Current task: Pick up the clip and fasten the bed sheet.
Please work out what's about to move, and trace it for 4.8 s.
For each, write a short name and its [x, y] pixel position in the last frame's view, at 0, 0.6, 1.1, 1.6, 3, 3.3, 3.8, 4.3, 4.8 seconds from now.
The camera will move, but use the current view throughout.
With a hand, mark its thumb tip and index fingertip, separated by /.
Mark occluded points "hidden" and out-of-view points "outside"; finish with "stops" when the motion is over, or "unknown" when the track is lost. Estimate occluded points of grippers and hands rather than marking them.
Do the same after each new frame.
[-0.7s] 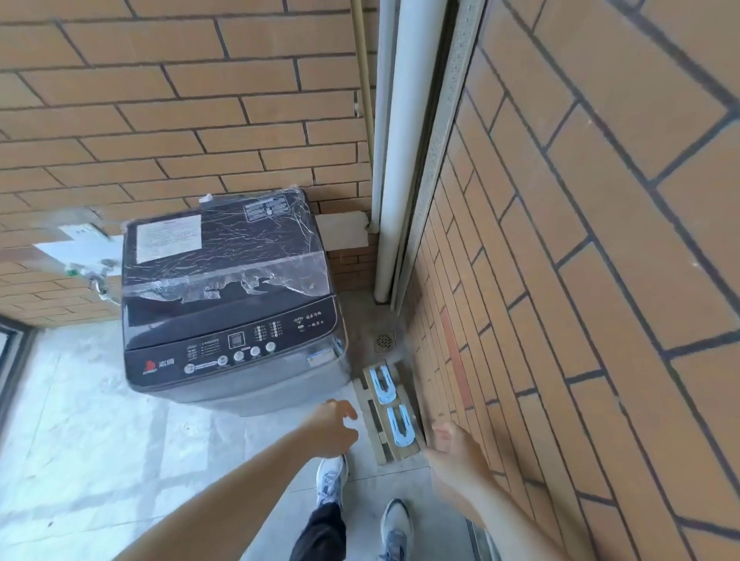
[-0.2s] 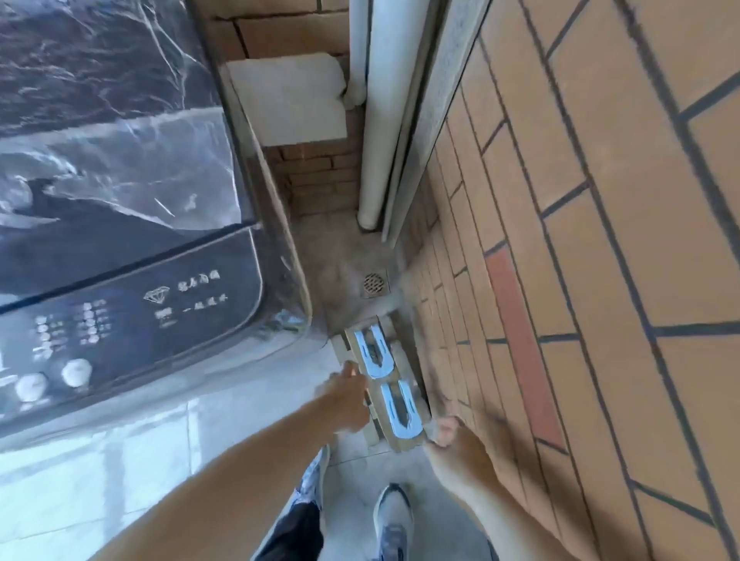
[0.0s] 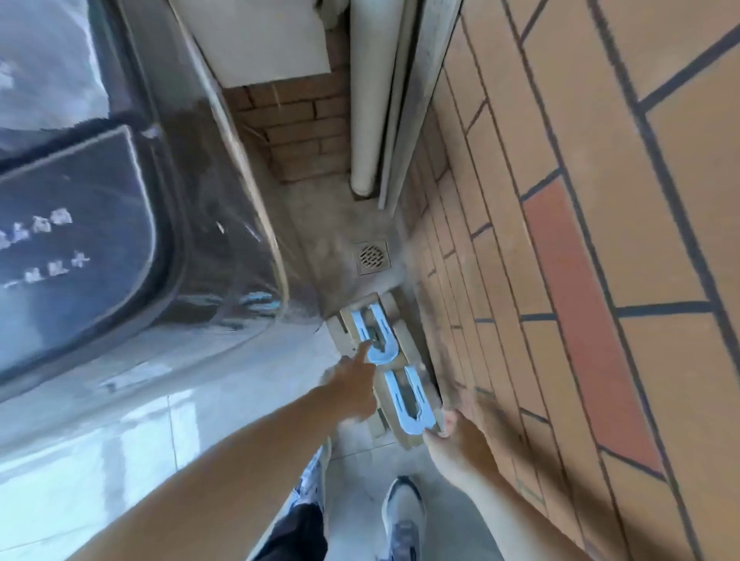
large light blue plastic clip: [376, 335] [374, 384] outside hidden hidden hidden hidden hidden hidden
large light blue plastic clip: [410, 401] [415, 412] outside hidden hidden hidden hidden hidden hidden
left hand: [357, 396]/[373, 372] [367, 399]/[371, 364] outside/[70, 560] unknown
right hand: [426, 426]/[430, 417] [428, 421]/[428, 432] outside unknown

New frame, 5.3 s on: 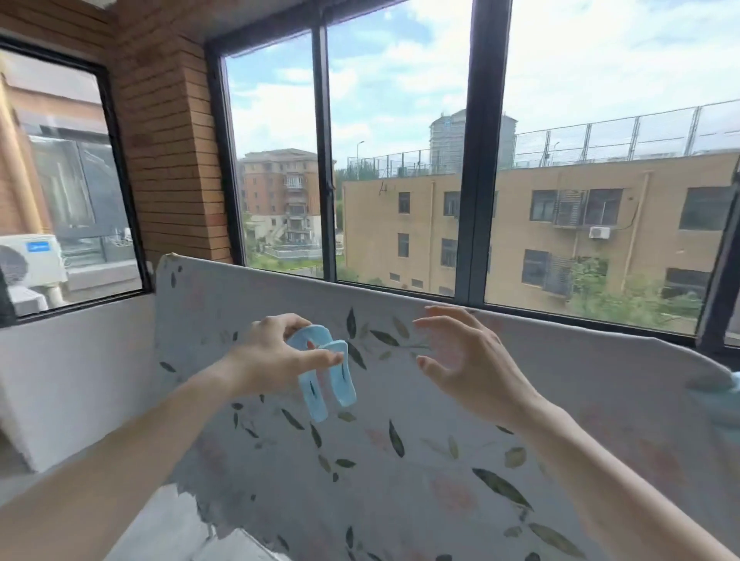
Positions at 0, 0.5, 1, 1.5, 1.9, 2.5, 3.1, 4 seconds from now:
large light blue plastic clip: [323, 367] [130, 342] [121, 275] [121, 256] [113, 244] [116, 241] [131, 254] [138, 255]
left hand: [344, 352]/[321, 332] [132, 312]/[128, 320] [126, 262]/[122, 265] [128, 244]/[122, 245] [112, 233]/[116, 231] [107, 231]/[114, 226] [125, 243]/[126, 242] [127, 244]/[134, 238]
right hand: [420, 357]/[414, 324] [235, 335]/[233, 306] [201, 280]/[199, 260] [189, 271]/[189, 254] [163, 261]/[167, 247] [174, 261]/[178, 262] [172, 262]/[174, 266] [172, 265]/[178, 270]

